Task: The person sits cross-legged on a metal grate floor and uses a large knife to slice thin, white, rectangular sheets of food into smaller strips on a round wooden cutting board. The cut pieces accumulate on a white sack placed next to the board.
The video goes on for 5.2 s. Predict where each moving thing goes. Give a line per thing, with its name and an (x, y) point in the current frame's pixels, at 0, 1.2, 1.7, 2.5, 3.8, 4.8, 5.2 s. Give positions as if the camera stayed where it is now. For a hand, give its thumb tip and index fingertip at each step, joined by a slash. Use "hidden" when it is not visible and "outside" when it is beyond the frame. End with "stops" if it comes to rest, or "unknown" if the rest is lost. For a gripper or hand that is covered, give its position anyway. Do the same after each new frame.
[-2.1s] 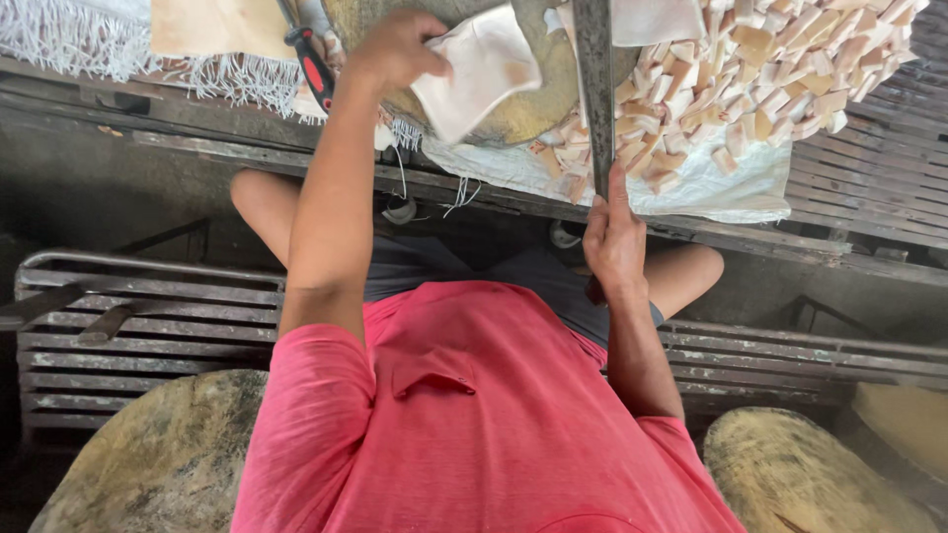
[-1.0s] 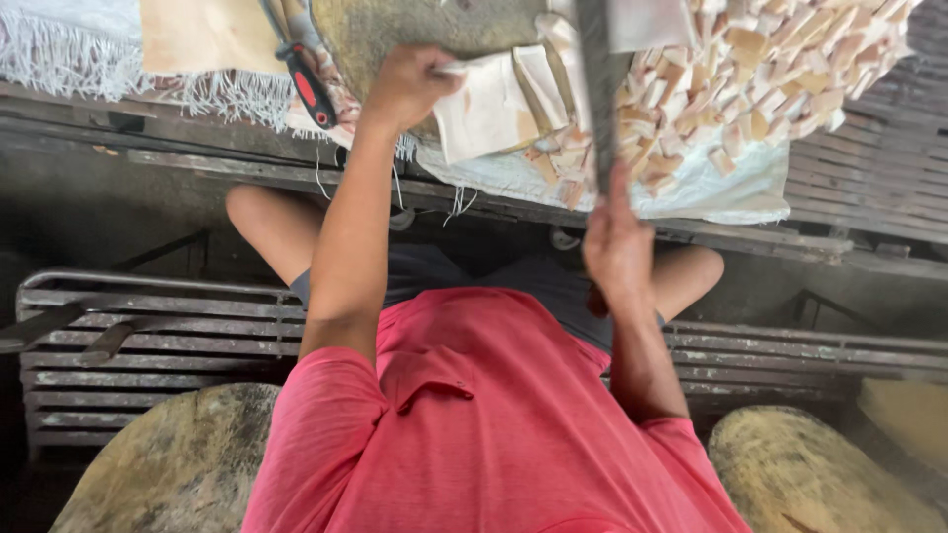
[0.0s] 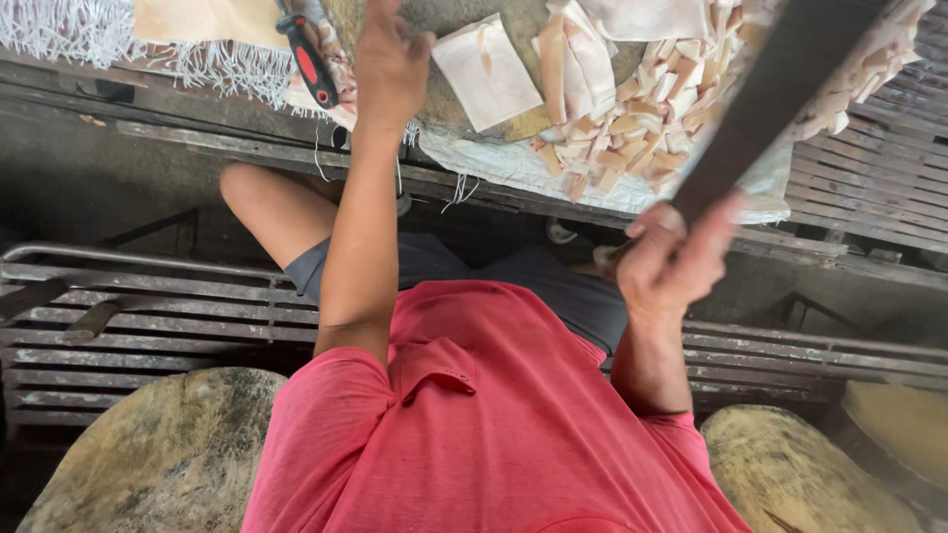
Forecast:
large machete knife: (763, 104) (620, 146) (600, 144) (662, 149) (674, 165) (637, 77) (547, 81)
small white sheet of pork skin: (486, 73) (569, 22) (539, 44) (593, 72) hidden hidden hidden
pinkish-white sheet of pork skin: (646, 19) (646, 19) (646, 19) (646, 19) (654, 3) (507, 68) (497, 67)
left hand: (430, 39)/(403, 2) (605, 83)/(543, 7) (559, 57)/(518, 12) (579, 108)/(562, 46) outside (478, 87)/(469, 75) (473, 87)/(464, 75)
right hand: (664, 219)/(725, 191) (635, 251)/(652, 214) (618, 251)/(636, 211) (638, 248)/(667, 212) (642, 250)/(674, 217) (622, 206)/(659, 158) (566, 202)/(580, 154)

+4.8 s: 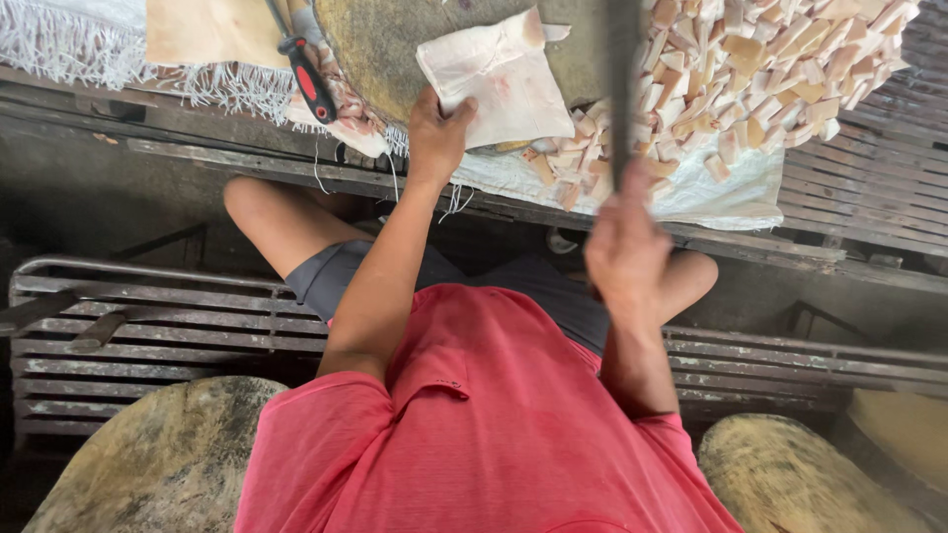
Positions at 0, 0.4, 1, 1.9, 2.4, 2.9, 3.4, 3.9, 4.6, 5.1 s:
large machete knife: (624, 89) (538, 93) (567, 105) (521, 107) (774, 132) (580, 92) (508, 97) (625, 125) (517, 145) (530, 132)
pinkish-white sheet of pork skin: (498, 81) (487, 80) (471, 106) (471, 98) (490, 91) (496, 90) (522, 68) (528, 76) (459, 87) (458, 77)
left hand: (471, 100)/(462, 89) (466, 100)/(458, 89) (447, 103)/(452, 85) (442, 90)/(437, 73) (451, 75)/(443, 62) (458, 74)/(441, 49) (452, 99)/(433, 75) (522, 94)/(494, 70) (462, 80)/(461, 64) (472, 82)/(473, 62)
right hand: (613, 214)/(647, 167) (559, 211)/(572, 164) (576, 219)/(596, 175) (563, 215)/(574, 169) (623, 222)/(674, 195) (587, 207)/(612, 156) (544, 211)/(553, 165) (637, 223)/(651, 179) (576, 259)/(569, 213) (573, 253)/(583, 211)

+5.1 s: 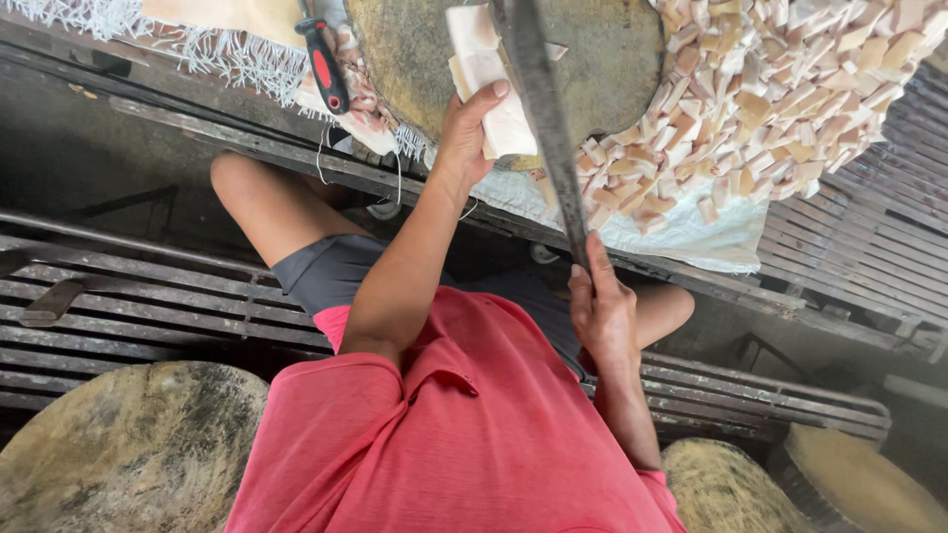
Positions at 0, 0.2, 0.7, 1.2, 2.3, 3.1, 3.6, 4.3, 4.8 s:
large machete knife: (555, 148) (632, 160) (633, 152) (660, 173) (481, 92) (599, 110) (706, 158) (703, 152) (780, 164)
large sheet of pork skin: (222, 16) (222, 16) (222, 16) (222, 16) outside outside (465, 3) (575, 54) (564, 63)
small white skin scrap: (555, 52) (555, 52) (555, 52) (640, 53) hidden hidden hidden hidden hidden
left hand: (503, 89)/(503, 68) (501, 99)/(501, 70) (577, 13)/outside (627, 68)/(622, 54) outside outside unknown
right hand: (579, 272)/(598, 233) (609, 268)/(639, 229) (606, 262)/(634, 226) (623, 271)/(657, 239) (495, 198)/(510, 144) (571, 221)/(608, 174) (642, 243)/(686, 216) (646, 235)/(678, 210) (697, 240)/(740, 222)

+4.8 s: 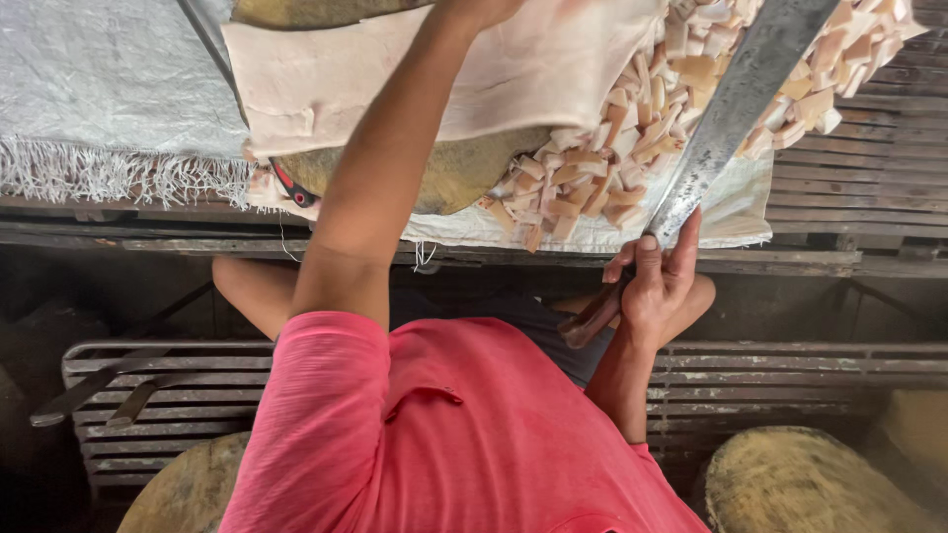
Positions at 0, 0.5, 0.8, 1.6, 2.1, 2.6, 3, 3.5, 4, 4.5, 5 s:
large machete knife: (718, 133) (555, 162) (497, 150) (460, 162) (431, 151) (622, 164) (417, 160) (544, 97) (469, 141) (619, 143) (456, 137)
large sheet of pork skin: (438, 106) (430, 119) (424, 127) (404, 146) (428, 133) (418, 134) (492, 92) (560, 86) (450, 162) stops
white cut slab of pork skin: hidden hidden hidden hidden hidden hidden (300, 211) (393, 135) (409, 128) (416, 133) (360, 144)
right hand: (646, 240)/(695, 207) (552, 258)/(577, 212) (530, 263)/(540, 224) (524, 273)/(515, 235) (488, 253)/(485, 215) (515, 263)/(542, 241) (484, 268)/(477, 223) (570, 192)/(577, 141) (504, 250)/(509, 204) (556, 255)/(583, 220) (512, 255)/(506, 209)

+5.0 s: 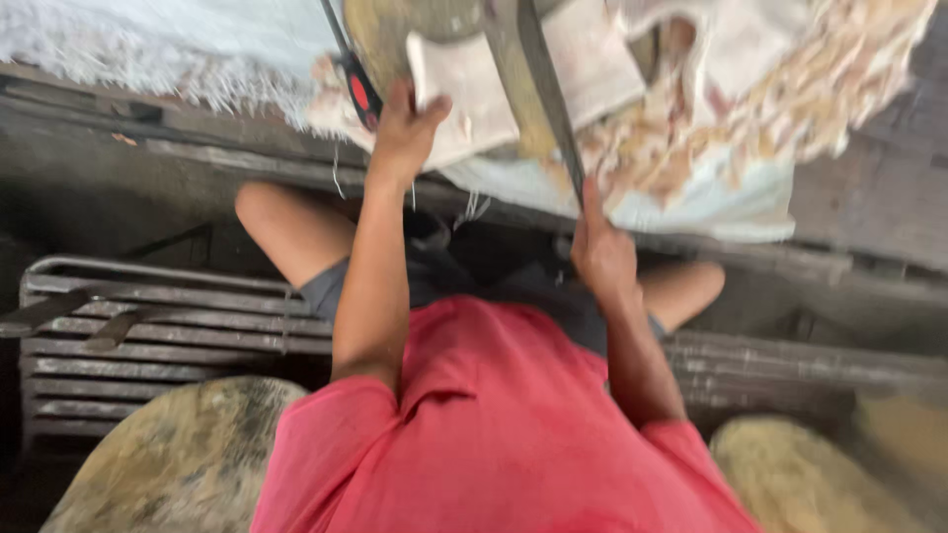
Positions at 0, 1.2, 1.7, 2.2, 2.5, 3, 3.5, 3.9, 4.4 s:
large machete knife: (555, 107) (541, 125) (813, 204) (587, 109) (736, 130) (616, 125) (572, 158) (537, 166) (532, 156)
white cut slab of pork skin: (462, 96) (486, 125) (498, 107) (500, 105) (515, 99) (510, 99) (506, 82) (482, 75) (473, 76)
left hand: (445, 99)/(429, 81) (472, 121)/(453, 95) (477, 123)/(453, 99) (492, 113)/(462, 89) (476, 115)/(457, 92) (510, 115)/(483, 92) (532, 103)/(478, 78) (529, 92)/(500, 81) (513, 100)/(503, 84)
right hand: (582, 228)/(591, 181) (575, 228)/(585, 185) (606, 229)/(634, 186) (596, 207)/(618, 159) (600, 216)/(619, 175) (613, 240)/(632, 201) (594, 244)/(602, 200) (565, 249)/(571, 205) (553, 253)/(564, 211)

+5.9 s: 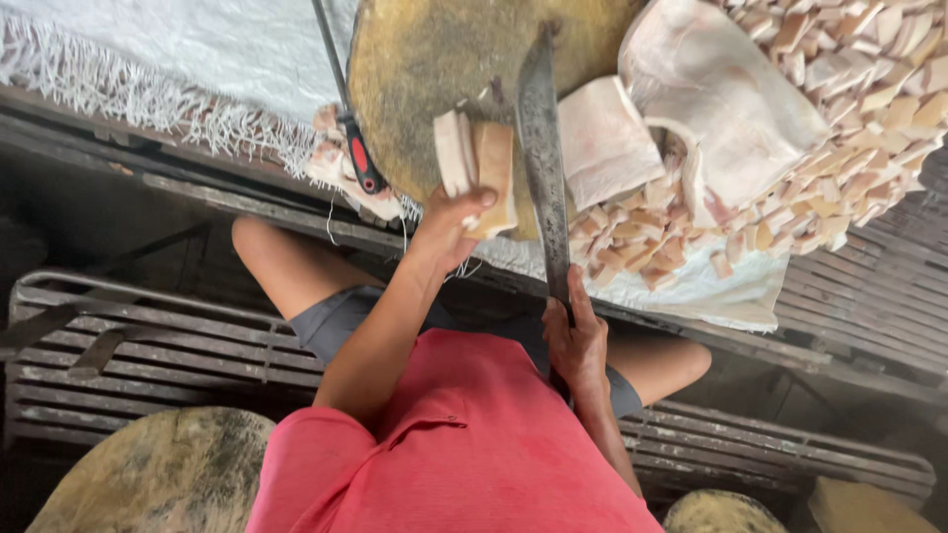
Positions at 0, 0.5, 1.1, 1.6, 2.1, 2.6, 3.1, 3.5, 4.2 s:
large machete knife: (548, 200) (602, 210) (621, 224) (579, 200) (566, 179) (552, 175) (633, 204) (567, 188) (776, 287)
square piece of pork skin: (607, 141) (607, 141) (600, 135) (518, 169) (503, 173) (496, 172) (487, 176) stops
left hand: (492, 194)/(493, 165) outside (584, 128)/(567, 100) (497, 172)/(488, 156) (494, 181)/(481, 175) (497, 190)/(488, 182) (492, 184)/(486, 170) (485, 181)/(479, 176) (469, 177)/(453, 180)
right hand: (553, 304)/(576, 264) (584, 295)/(612, 261) (590, 308)/(623, 276) (568, 295)/(598, 260) (577, 289)/(599, 249) (558, 287)/(575, 251) (599, 295)/(635, 273) (570, 291)/(591, 254) (648, 336)/(723, 343)

